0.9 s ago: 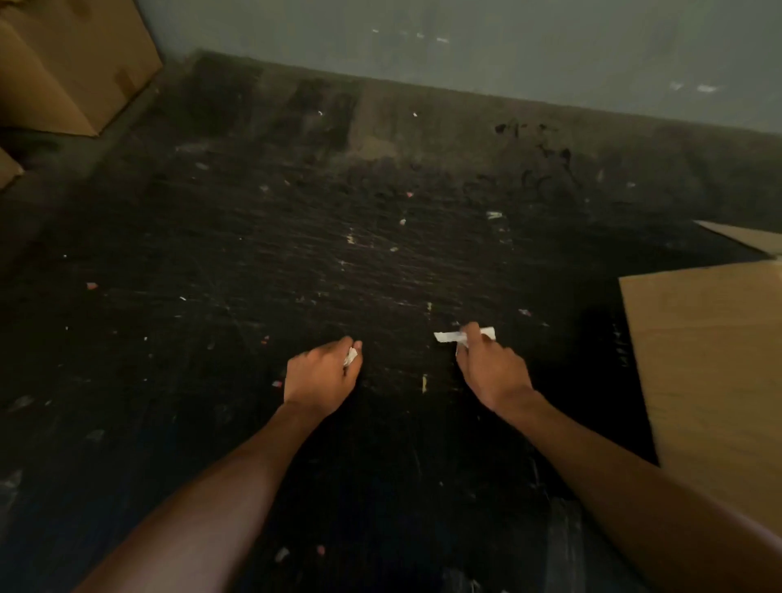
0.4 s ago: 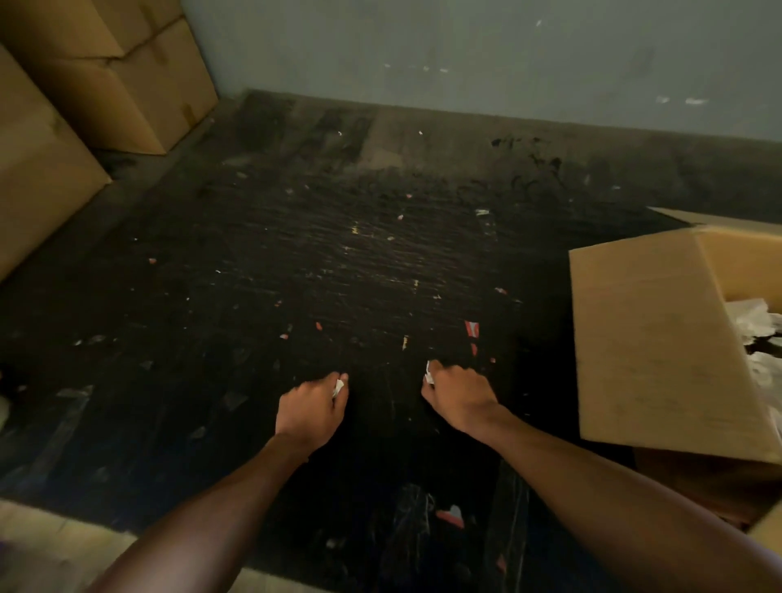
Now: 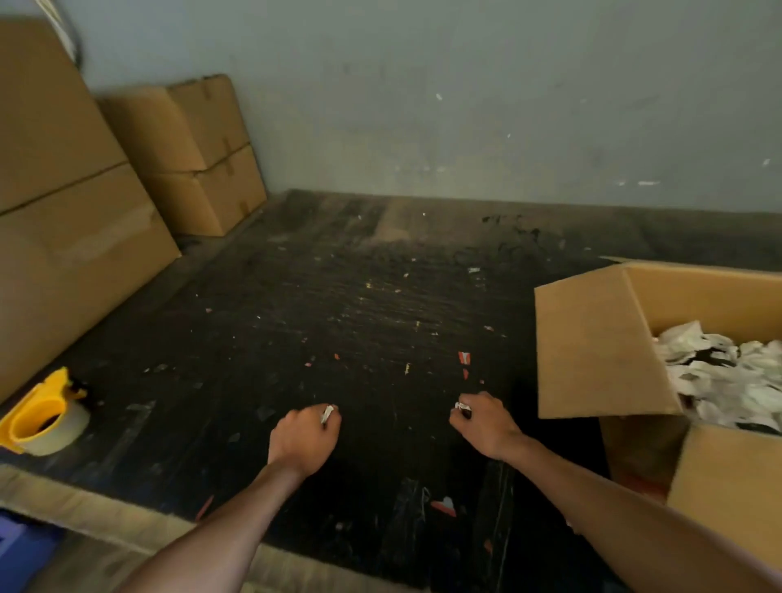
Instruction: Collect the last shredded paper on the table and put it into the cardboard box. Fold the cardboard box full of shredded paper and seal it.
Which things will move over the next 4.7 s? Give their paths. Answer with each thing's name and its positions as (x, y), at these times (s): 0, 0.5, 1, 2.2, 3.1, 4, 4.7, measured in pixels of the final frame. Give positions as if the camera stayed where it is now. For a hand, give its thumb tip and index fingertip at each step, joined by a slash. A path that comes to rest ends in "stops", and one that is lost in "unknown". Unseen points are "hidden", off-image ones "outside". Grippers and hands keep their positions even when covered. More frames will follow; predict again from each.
brown cardboard box of shredded paper: (690, 394) (690, 394) (690, 394) (690, 394) (690, 394) (695, 415) (726, 430)
handful of white paper scraps: (328, 415) (376, 424) (682, 314) hidden hidden hidden hidden
handful of white paper scraps: (462, 407) (568, 403) outside hidden hidden hidden hidden
left hand: (333, 407)/(329, 433) (370, 386)/(384, 402) (684, 250)/(699, 311) (725, 373)/(684, 348) (715, 429)/(676, 406) (722, 379)/(706, 362) (693, 416)/(628, 374)
right hand: (450, 412)/(454, 423) (566, 408)/(566, 416) outside (714, 367)/(694, 350) outside outside outside

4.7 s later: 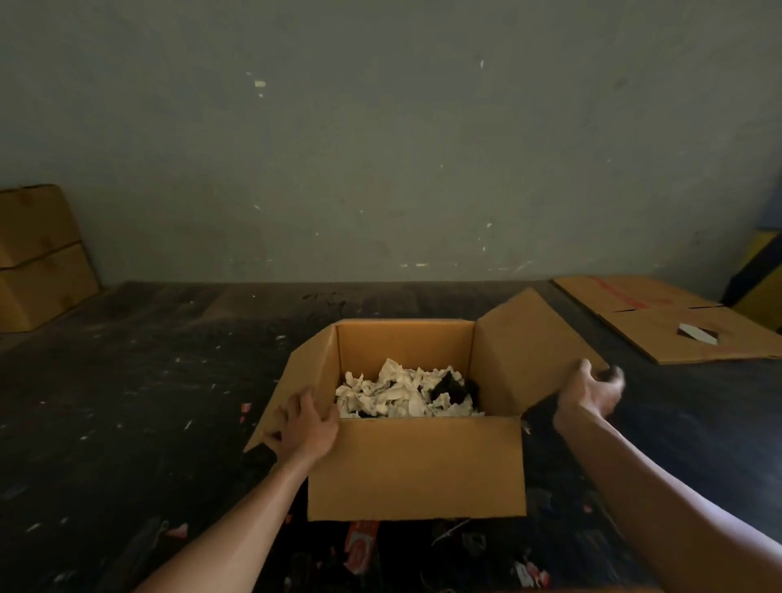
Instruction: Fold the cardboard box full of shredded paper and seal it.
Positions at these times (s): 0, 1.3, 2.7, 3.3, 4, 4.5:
brown cardboard box of shredded paper: (413, 422) (411, 421) (412, 409) (417, 406) (416, 400) (414, 410)
left hand: (336, 404)/(309, 385) (380, 398)/(378, 368) (360, 352)/(339, 336) (361, 355)/(338, 343) (325, 343)/(312, 323) (375, 384)/(364, 364)
right hand: (582, 359)/(611, 365) (435, 410)/(428, 401) (471, 354)/(485, 331) (460, 280)/(464, 296) (465, 327)/(458, 323) (439, 390)/(452, 364)

